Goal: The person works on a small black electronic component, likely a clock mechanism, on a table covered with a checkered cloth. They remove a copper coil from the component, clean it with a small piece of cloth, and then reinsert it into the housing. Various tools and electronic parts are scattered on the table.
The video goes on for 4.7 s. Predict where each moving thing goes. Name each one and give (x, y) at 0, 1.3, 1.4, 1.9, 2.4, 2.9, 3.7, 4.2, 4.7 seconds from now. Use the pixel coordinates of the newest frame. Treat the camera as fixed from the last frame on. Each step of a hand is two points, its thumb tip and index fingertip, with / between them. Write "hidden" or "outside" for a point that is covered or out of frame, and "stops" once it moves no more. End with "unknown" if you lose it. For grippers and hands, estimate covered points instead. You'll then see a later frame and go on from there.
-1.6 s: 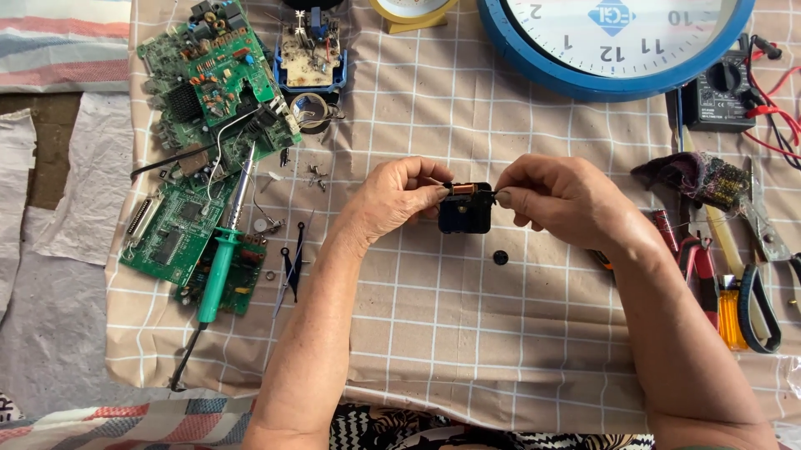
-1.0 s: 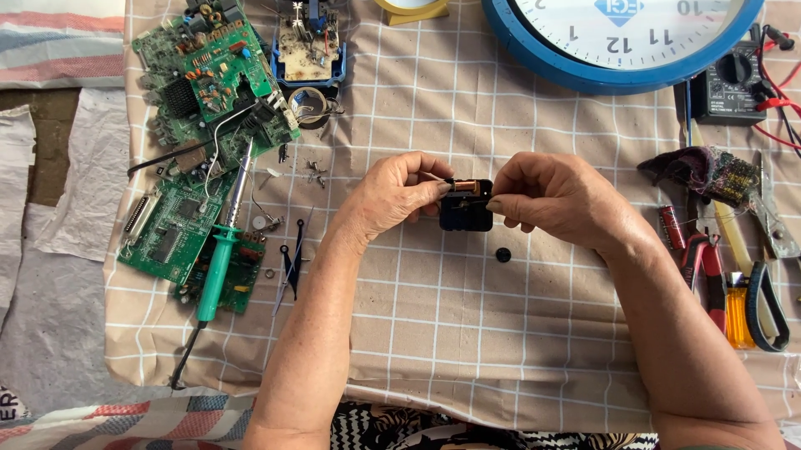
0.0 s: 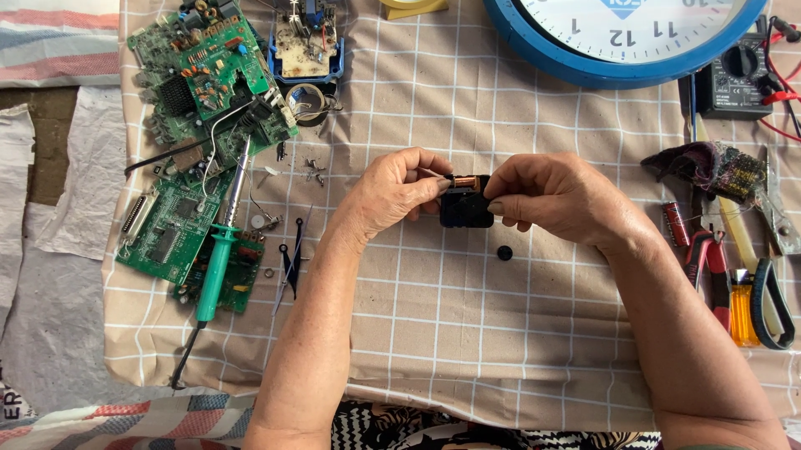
right hand: (490, 210)/(487, 200) (485, 209)/(484, 201) (485, 210)/(485, 202) (484, 215)/(484, 211) (488, 202)/(489, 197) (492, 187)/(484, 182) (499, 187)/(487, 188) (488, 178)/(475, 176) (483, 190)/(474, 180)

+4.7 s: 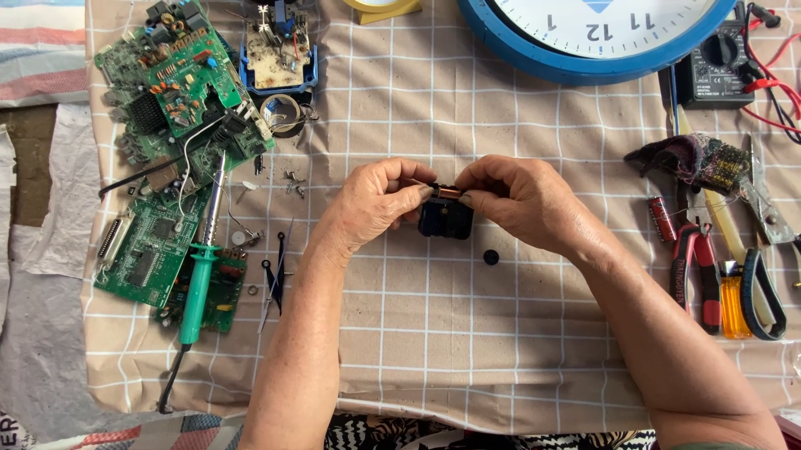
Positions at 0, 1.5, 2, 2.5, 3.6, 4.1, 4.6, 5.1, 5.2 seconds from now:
small dark circuit plate: hidden (467, 216) (471, 211) hidden hidden hidden hidden (457, 199) hidden
right hand: (466, 199)/(456, 190) (478, 202)/(468, 198) (495, 197)/(485, 194) (473, 204)/(463, 199) (445, 196)/(440, 187) (443, 198)/(439, 185) (448, 189)/(446, 184) (465, 181)/(459, 183) (459, 186)/(454, 188)

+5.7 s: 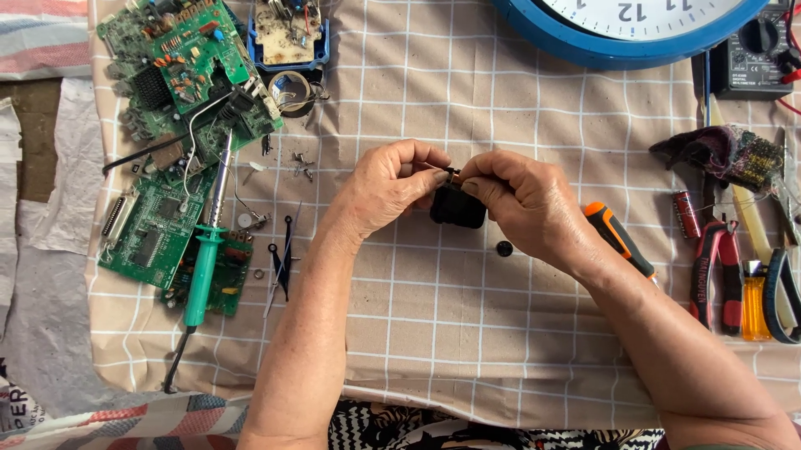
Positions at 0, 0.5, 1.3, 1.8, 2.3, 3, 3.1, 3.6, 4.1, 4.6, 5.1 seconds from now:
black clock movement housing: (457, 205) (453, 206) (453, 203) (455, 202) (454, 203) (459, 201) (459, 202) (458, 200) (459, 192) (457, 187) (460, 184)
left hand: (448, 176)/(449, 162) (449, 176)/(450, 162) (446, 175)/(449, 161) (451, 175)/(453, 159) (450, 173)/(451, 161) (450, 173)/(449, 161) (451, 173)/(450, 161) (447, 175)/(448, 162) (439, 173)/(444, 157) (435, 169)/(440, 153) (435, 167)/(440, 152)
right hand: (468, 175)/(460, 176) (457, 182)/(458, 174) (464, 174)/(461, 165) (461, 178)/(460, 159) (465, 180)/(463, 169) (494, 184)/(481, 178) (489, 185)/(479, 180) (481, 203)/(472, 193) (479, 213)/(476, 209) (480, 206)/(476, 200) (486, 208)/(483, 195)

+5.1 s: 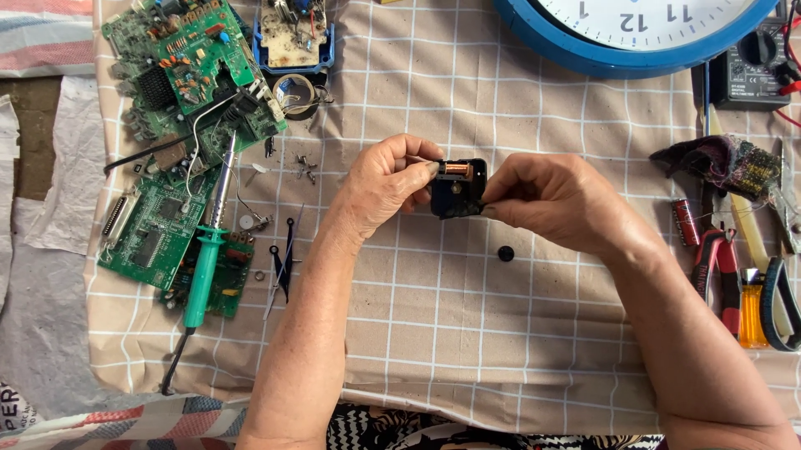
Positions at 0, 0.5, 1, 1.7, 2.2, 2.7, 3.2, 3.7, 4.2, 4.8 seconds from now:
black clock movement housing: (458, 188) (459, 188) (459, 188) (457, 186) (454, 185) (456, 178) (463, 180) (482, 183) (478, 207) (483, 210)
copper coil: (457, 169) (456, 169) (457, 169) (456, 167) (455, 167) (453, 160) (458, 160) (480, 165) (475, 187) (482, 191)
small dark circuit plate: (464, 209) (462, 205) (465, 198) (462, 202) (458, 202) (456, 198) (461, 199) (479, 201) (472, 224) hidden
left hand: (434, 171)/(439, 156) (434, 170)/(439, 155) (436, 170)/(441, 155) (434, 169)/(438, 153) (434, 168)/(436, 152) (432, 161)/(433, 149) (436, 161)/(439, 148) (475, 244)/(420, 175) (490, 242)/(446, 191) (487, 239)/(459, 189)
right hand: (484, 212)/(482, 199) (480, 208)/(478, 198) (484, 198)/(482, 191) (484, 202)/(479, 199) (480, 200)/(478, 194) (492, 182)/(497, 174) (490, 182)/(480, 150) (512, 187)/(507, 158) (504, 206)/(499, 176) (499, 208)/(495, 183)

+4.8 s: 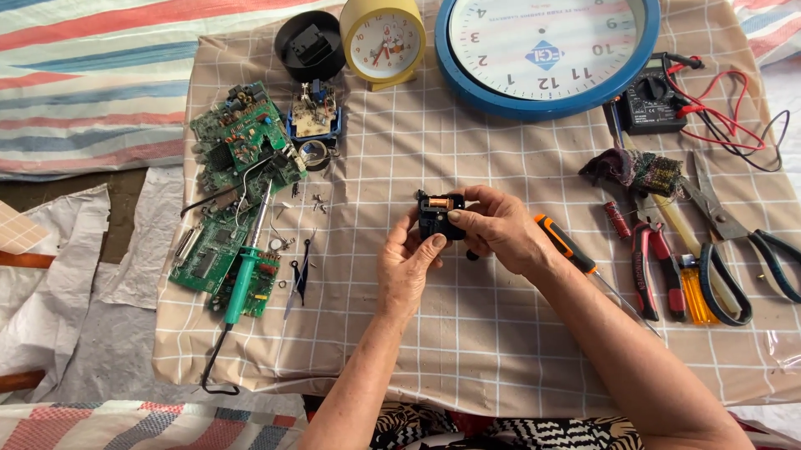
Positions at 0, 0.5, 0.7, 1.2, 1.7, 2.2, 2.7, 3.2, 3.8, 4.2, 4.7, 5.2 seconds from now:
black clock movement housing: (442, 216) (440, 220) (439, 222) (438, 222) (439, 224) (438, 222) (440, 219) (424, 229) (425, 232) (431, 231) (428, 232) (424, 232)
copper coil: (439, 202) (438, 205) (436, 208) (434, 207) (438, 211) (434, 209) (437, 205) (423, 216) (427, 217) (434, 221) (430, 218) (422, 217)
small dark circuit plate: hidden hidden hidden hidden hidden (439, 235) (436, 233) (419, 244) hidden hidden hidden (459, 206)
left hand: (444, 235)/(423, 202) (412, 223)/(422, 207) (416, 221)/(428, 218) (417, 224)/(427, 219) (419, 225)/(428, 218) (430, 228)/(431, 219) (414, 228)/(423, 210) (376, 217)/(415, 196) (384, 222)/(414, 205) (382, 224)/(421, 205) (382, 223)/(419, 207) (372, 222)/(416, 205)
right hand: (453, 213)/(451, 198) (448, 219)/(445, 200) (446, 221)/(443, 203) (446, 221)/(443, 203) (441, 232)/(444, 211) (444, 239)/(441, 213) (448, 234)/(446, 213) (430, 248)/(433, 219) (428, 249)/(423, 222) (405, 247)/(426, 250) (425, 250)/(414, 243) (469, 200)/(471, 189)

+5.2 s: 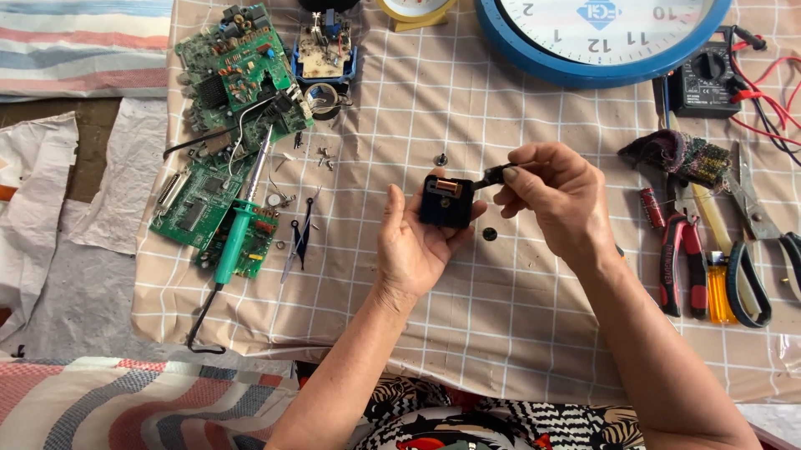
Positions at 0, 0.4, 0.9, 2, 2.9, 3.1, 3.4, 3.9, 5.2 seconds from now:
black clock movement housing: (446, 201) (445, 199) (446, 200) (445, 201) (446, 202) (445, 202) (443, 202) (434, 196) (408, 190)
copper coil: (446, 185) (445, 183) (446, 184) (446, 186) (449, 186) (447, 186) (446, 186) (433, 180) (403, 175)
small dark circuit plate: (493, 176) (452, 205) (450, 213) (444, 216) (440, 216) (439, 216) (440, 215) (431, 209) (407, 205)
left hand: (388, 185)/(440, 171) (389, 187)/(436, 168) (392, 188)/(437, 168) (394, 187)/(440, 170) (395, 186)/(442, 171) (397, 185)/(444, 170) (394, 186)/(441, 172) (376, 186)/(431, 165) (358, 184)/(400, 162)
right hand: (506, 171)/(510, 158) (469, 201)/(477, 197) (458, 211)/(464, 209) (459, 218)/(456, 207) (454, 222)/(449, 202) (453, 220)/(446, 203) (466, 206)/(458, 191) (504, 164)/(505, 158) (443, 172)/(426, 142)

